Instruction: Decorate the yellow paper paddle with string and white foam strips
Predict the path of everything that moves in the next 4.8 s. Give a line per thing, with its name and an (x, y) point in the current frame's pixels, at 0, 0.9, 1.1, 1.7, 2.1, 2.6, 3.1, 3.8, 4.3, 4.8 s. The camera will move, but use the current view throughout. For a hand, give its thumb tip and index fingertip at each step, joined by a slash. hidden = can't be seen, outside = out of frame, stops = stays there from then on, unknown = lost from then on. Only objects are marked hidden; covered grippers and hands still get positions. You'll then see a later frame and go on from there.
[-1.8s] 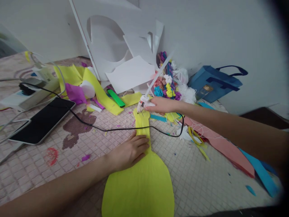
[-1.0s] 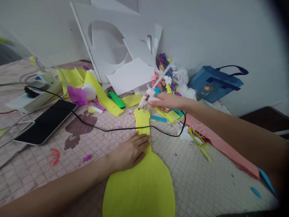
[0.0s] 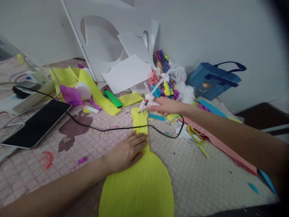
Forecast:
right hand: (148, 109)/(153, 110) (147, 110)/(156, 111) (149, 109)/(154, 111) (148, 110)/(152, 111) (148, 111)/(154, 112) (146, 110)/(154, 111) (146, 111)/(155, 111) (153, 109)/(162, 111) (152, 110)/(157, 111) (151, 112)/(159, 112)

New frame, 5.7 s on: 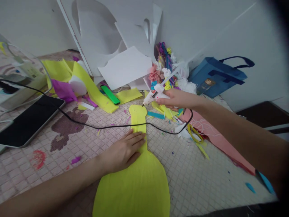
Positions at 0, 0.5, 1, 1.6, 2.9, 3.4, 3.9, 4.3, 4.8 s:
white hot glue gun with black cord: (157, 92) (154, 100) (153, 100) (154, 102) (182, 118) stops
left hand: (139, 153)/(147, 144) (139, 153)/(147, 143) (139, 153)/(147, 143) (139, 153)/(147, 143) (156, 114)/(158, 114) (156, 114)/(157, 116) (155, 114)/(156, 116) stops
right hand: (155, 104)/(163, 105) (153, 109)/(164, 110) (152, 111)/(163, 111) (153, 111)/(161, 112) (188, 123)/(179, 130) (186, 123)/(177, 128) stops

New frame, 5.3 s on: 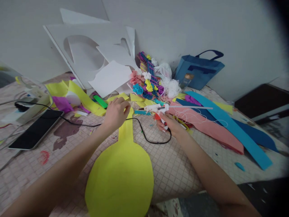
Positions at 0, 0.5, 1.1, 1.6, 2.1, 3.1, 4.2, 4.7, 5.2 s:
white hot glue gun with black cord: (157, 110) (156, 110) (156, 110) (157, 110) (158, 111) (161, 110) (163, 107) (162, 109) (166, 107)
yellow paper paddle: (121, 162) (121, 162) (121, 162) (121, 162) (121, 162) (121, 162) (123, 168) (122, 161) (127, 144)
left hand: (128, 106)/(128, 109) (132, 111)/(134, 112) (135, 111)/(134, 114) (135, 111)/(135, 113) (138, 110)/(136, 111) (133, 111)/(133, 112) (117, 203)/(129, 184) (122, 212)/(141, 197) (131, 185)/(139, 174)
right hand: (159, 113)/(155, 120) (158, 114)/(154, 120) (158, 114)/(156, 120) (158, 115)/(155, 120) (158, 118)/(154, 121) (159, 115)/(156, 120) (163, 111)/(163, 119) (162, 112)/(163, 119) (165, 110)/(165, 117)

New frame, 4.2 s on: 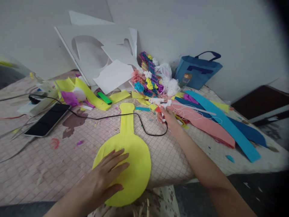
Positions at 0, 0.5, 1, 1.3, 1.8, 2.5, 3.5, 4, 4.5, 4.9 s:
white hot glue gun with black cord: (161, 103) (160, 104) (163, 102) (162, 103) (166, 97) (120, 135) (132, 120) (119, 134) (118, 135) (114, 136)
yellow paper paddle: (124, 156) (123, 150) (127, 136) (126, 133) (125, 133) (124, 133) (124, 134) stops
left hand: (118, 181)/(129, 166) (123, 190)/(139, 177) (131, 169)/(138, 160) (125, 166)/(132, 159) (120, 164)/(126, 159) (115, 171)/(122, 163) (117, 169)/(123, 163) (120, 170)/(127, 163) stops
right hand: (161, 106)/(161, 114) (160, 107)/(161, 114) (163, 105)/(163, 112) (162, 106)/(161, 112) (163, 108)/(169, 113) (124, 143)/(128, 143) (131, 130)/(135, 129) (121, 142)/(124, 141) (119, 143)/(123, 143) (116, 143)/(124, 144)

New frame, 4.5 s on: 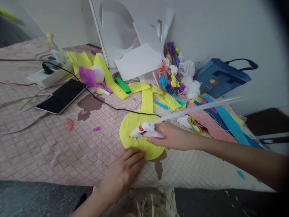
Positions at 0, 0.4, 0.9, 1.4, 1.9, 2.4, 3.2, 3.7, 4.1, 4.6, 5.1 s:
white hot glue gun with black cord: (144, 130) (142, 130) (137, 130) (156, 121) (155, 132) (154, 132) (154, 131) (167, 134) (165, 134) (159, 135) (181, 130)
left hand: (143, 168)/(149, 162) (142, 167)/(149, 160) (141, 164)/(149, 157) (141, 163)/(150, 157) (138, 166)/(148, 158) (139, 165)/(148, 158) (139, 163)/(149, 157) (137, 163)/(149, 155) (135, 162)/(149, 155) (139, 164)/(149, 156) (135, 163)/(148, 155)
right hand: (148, 140)/(149, 139) (146, 139)/(151, 141) (141, 140)/(144, 139) (155, 135)/(161, 141) (158, 141)/(163, 143) (156, 141)/(162, 143) (155, 142)/(160, 144) (169, 142)/(171, 145) (168, 143)/(170, 146) (163, 142)/(168, 144) (180, 142)/(183, 145)

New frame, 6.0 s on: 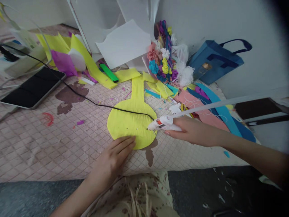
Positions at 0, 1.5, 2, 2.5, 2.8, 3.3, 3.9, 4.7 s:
white hot glue gun with black cord: (163, 123) (161, 122) (169, 115) (134, 120) (130, 120) (133, 119) (230, 61) (171, 24)
left hand: (124, 154)/(137, 144) (126, 153)/(141, 144) (127, 154)/(140, 145) (131, 156)/(138, 147) (129, 156)/(139, 147) (129, 154)/(138, 147) (123, 135)/(130, 127) (66, 77)/(64, 82)
right hand: (165, 131)/(167, 133) (162, 133)/(167, 136) (169, 129)/(178, 134) (136, 130)/(141, 130) (132, 130)/(137, 131) (136, 130)/(139, 128) (218, 73)/(216, 88) (160, 38)/(159, 34)

